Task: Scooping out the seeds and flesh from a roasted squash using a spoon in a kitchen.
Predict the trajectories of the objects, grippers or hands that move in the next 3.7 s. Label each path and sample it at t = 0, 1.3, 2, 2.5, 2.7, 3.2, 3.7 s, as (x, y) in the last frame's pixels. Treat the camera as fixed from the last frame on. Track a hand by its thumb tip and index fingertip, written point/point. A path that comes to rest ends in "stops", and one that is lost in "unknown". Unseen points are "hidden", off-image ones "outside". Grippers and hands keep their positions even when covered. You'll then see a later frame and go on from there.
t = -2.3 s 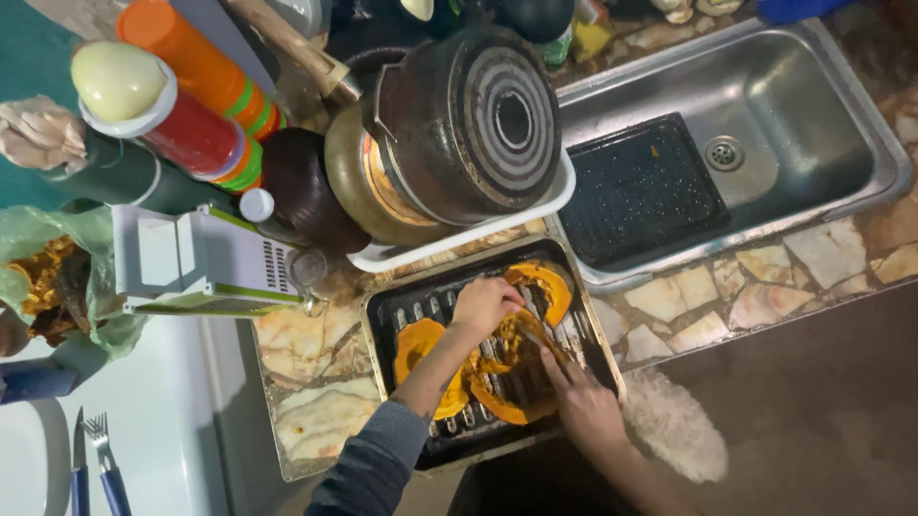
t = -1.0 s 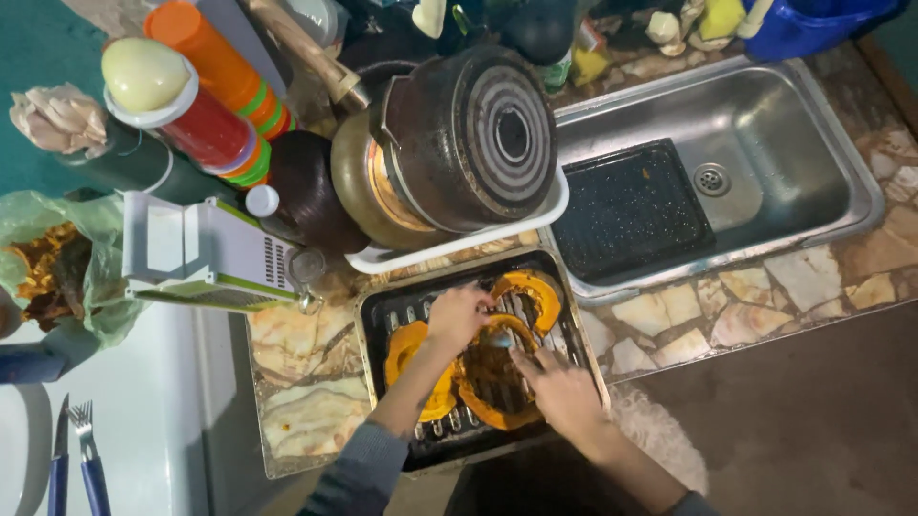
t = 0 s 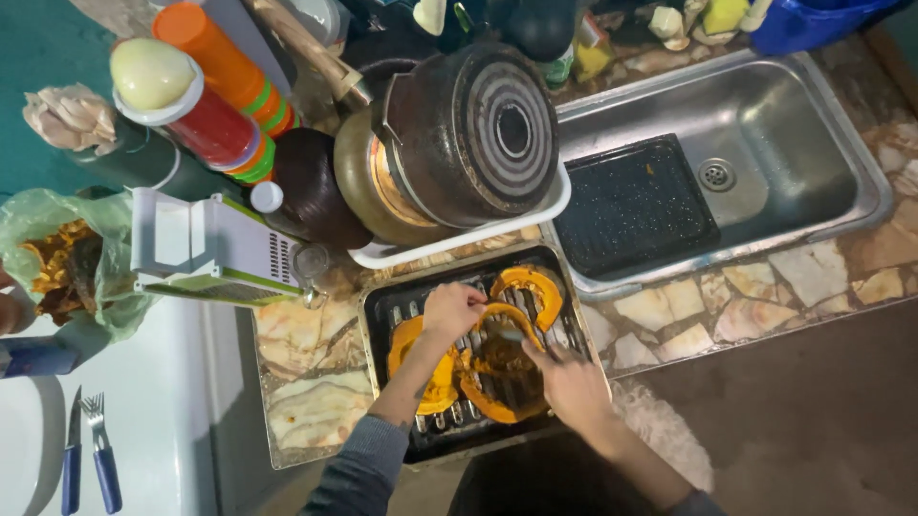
metal spoon: (514, 337) (539, 380) (535, 347) (503, 368) (509, 373) (524, 359) (423, 384)
thin curled squash slice: (479, 396) (493, 410) stops
small clump of squash seeds and pulp: (502, 361) (492, 367) (466, 350) (472, 350) (471, 347) (420, 350) (336, 409)
left hand: (483, 307)/(483, 300) (499, 390)/(494, 354) (474, 367)/(475, 334) (479, 370)/(479, 342) (468, 357)/(467, 338) (421, 355)/(420, 345) (380, 394)/(365, 369)
right hand: (550, 376)/(526, 340) (577, 395)/(562, 381) (562, 391)/(551, 359) (531, 403)/(520, 369) (536, 409)/(522, 377) (548, 393)/(537, 363) (481, 444)/(442, 408)

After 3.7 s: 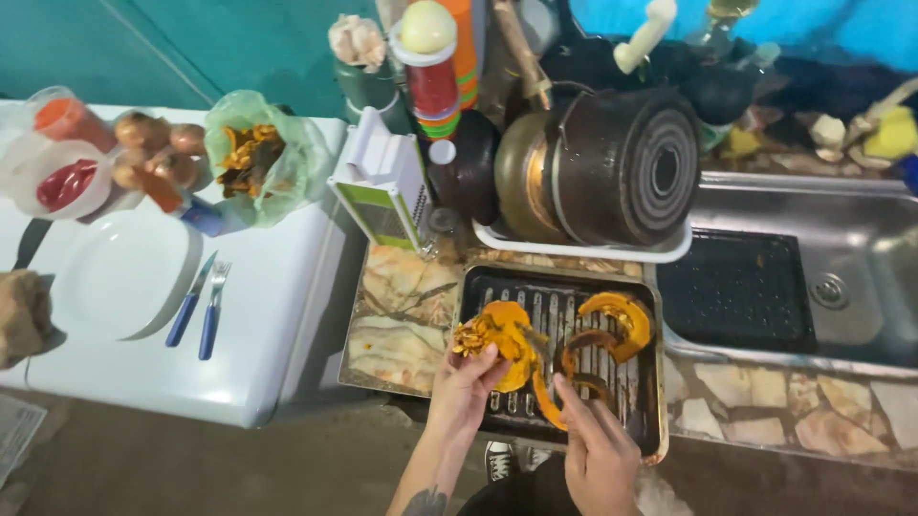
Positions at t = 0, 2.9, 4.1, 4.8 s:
metal spoon: (542, 351) (526, 384) (527, 363) (511, 352)
small clump of squash seeds and pulp: (476, 338) (253, 139) stops
left hand: (491, 349)/(480, 325) (289, 182)/(287, 163) (488, 377)/(479, 327) (487, 372)/(470, 325)
right hand: (574, 422)/(559, 375) (544, 426)/(545, 413) (552, 388)/(550, 381) (534, 394)/(532, 368)

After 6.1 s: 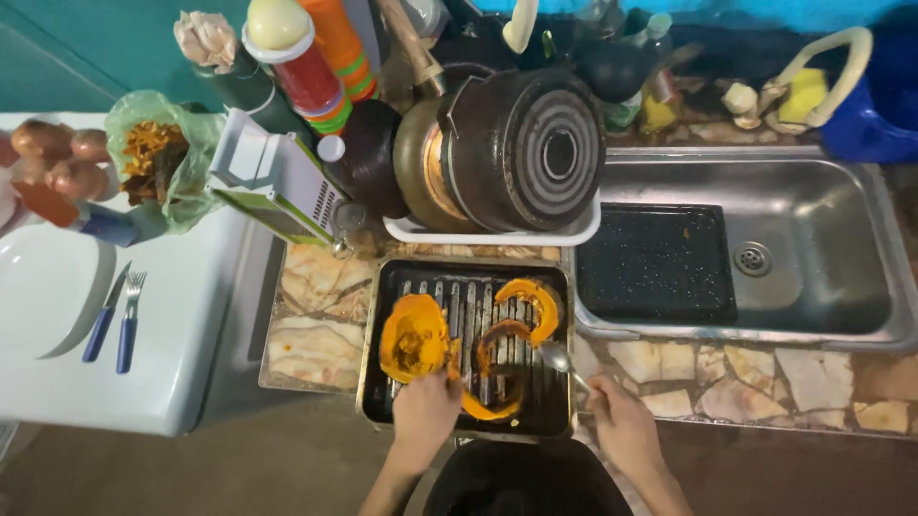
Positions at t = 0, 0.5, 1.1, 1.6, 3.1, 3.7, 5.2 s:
metal spoon: (559, 361) (560, 366) (591, 361) (606, 365) (542, 296) (537, 274) (534, 273)
thick crescent squash wedge: (535, 301) (535, 301) (535, 301) (555, 310) (486, 318) stops
left hand: (453, 379)/(444, 389) (482, 396)/(473, 361) (523, 347)/(527, 326) (549, 308)/(563, 285) (459, 319)/(501, 313) (459, 322)/(488, 309) (457, 322)/(483, 301)
right hand: (592, 398)/(589, 387) (600, 391)/(595, 380) (624, 390)/(619, 384) (632, 397)/(628, 390) (565, 301)/(549, 294) (577, 302)/(571, 287) (580, 295)/(578, 283)

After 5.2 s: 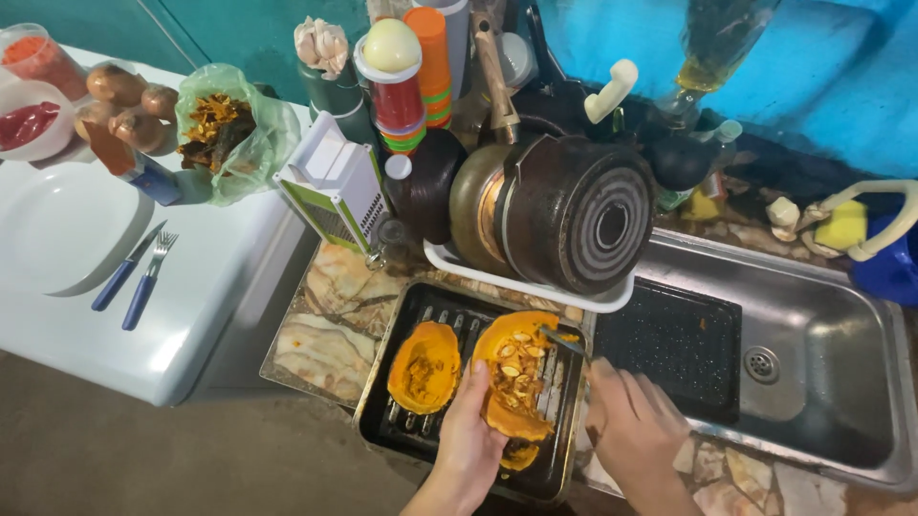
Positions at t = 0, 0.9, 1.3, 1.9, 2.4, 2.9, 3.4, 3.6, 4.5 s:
metal spoon: (562, 341) (569, 339) (577, 364) (565, 360) (561, 368) (560, 370) (549, 377) (546, 386) (540, 401)
thick crescent squash wedge: (509, 370) (510, 377) (519, 393) (520, 394) (514, 394) (512, 393) (510, 389) (504, 383) (500, 374)
large chunk of squash pulp with seeds: (519, 367) (524, 371) (531, 388) (534, 386) (524, 390) (520, 397) (509, 409) (507, 393) (507, 390)
left hand: (475, 367)/(502, 351) (473, 367)/(499, 343) (479, 371)/(511, 346) (484, 370)/(507, 345) (478, 365)/(503, 342) (476, 366)/(503, 344) (470, 358)/(506, 351) (461, 352)/(502, 346) (464, 370)/(468, 342)
right hand: (602, 375)/(603, 363) (598, 374)/(604, 365) (591, 381)/(591, 377) (599, 385)/(601, 377) (583, 394)/(590, 385) (586, 385)/(592, 384) (586, 397)/(581, 388) (568, 403)/(568, 404) (551, 410)/(550, 409)

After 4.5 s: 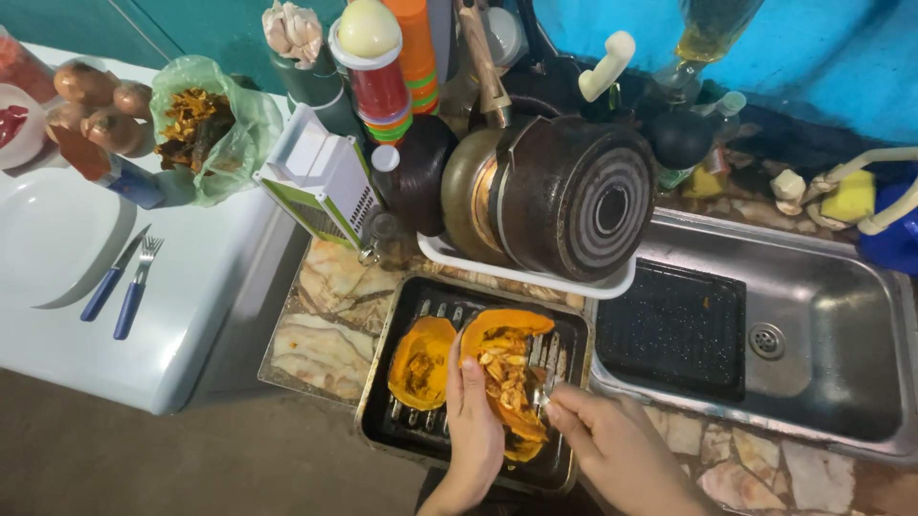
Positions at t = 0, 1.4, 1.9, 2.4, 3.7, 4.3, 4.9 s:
metal spoon: (539, 393) (524, 418) (537, 439) (528, 429) (552, 432) (572, 419) (545, 380)
thick crescent squash wedge: (499, 365) (493, 360) (494, 358) (481, 370) (533, 329) (519, 322) (519, 322)
large chunk of squash pulp with seeds: (508, 380) (508, 378) (518, 397) (511, 427) (511, 427) (518, 424) (499, 382)
left hand: (462, 363)/(466, 334) (446, 334)/(475, 334) (454, 333)/(485, 327) (459, 347)/(467, 333) (522, 322)/(533, 298) (520, 449)/(531, 435) (466, 366)/(475, 368)
right hand: (551, 402)/(551, 401) (540, 420)/(557, 440) (556, 436)/(573, 468) (554, 445)/(559, 468) (570, 456)/(573, 463) (592, 445)/(591, 459) (556, 408)/(544, 406)

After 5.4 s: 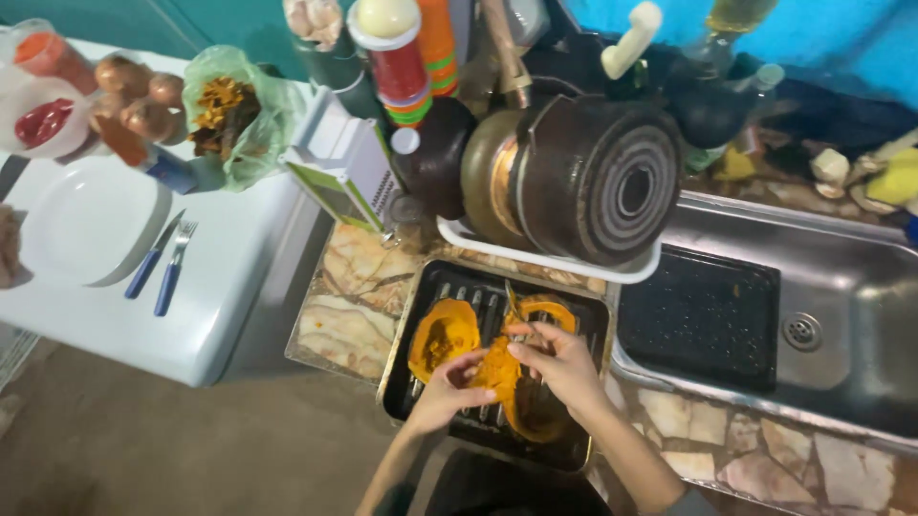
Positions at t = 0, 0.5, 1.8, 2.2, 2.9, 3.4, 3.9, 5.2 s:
metal spoon: (514, 308) (454, 312) (426, 337) (431, 361) (446, 352) (439, 341) (455, 339) (468, 358)
large chunk of squash pulp with seeds: (495, 371) (448, 346) (445, 360) (429, 344) (424, 337) (422, 340) (418, 343) (408, 344)
left hand: (491, 396)/(490, 354) (445, 346)/(450, 329) (417, 338)/(427, 322) (410, 338)/(421, 323) (417, 342)/(419, 330) (427, 345)/(428, 341) (413, 346)/(413, 337) (394, 344)/(404, 320)
right hand: (513, 349)/(511, 333) (480, 337)/(479, 317) (472, 355)/(446, 331) (471, 370)/(446, 349) (485, 375)/(462, 351) (475, 364)/(463, 350) (484, 370)/(479, 357) (481, 375)/(477, 388)

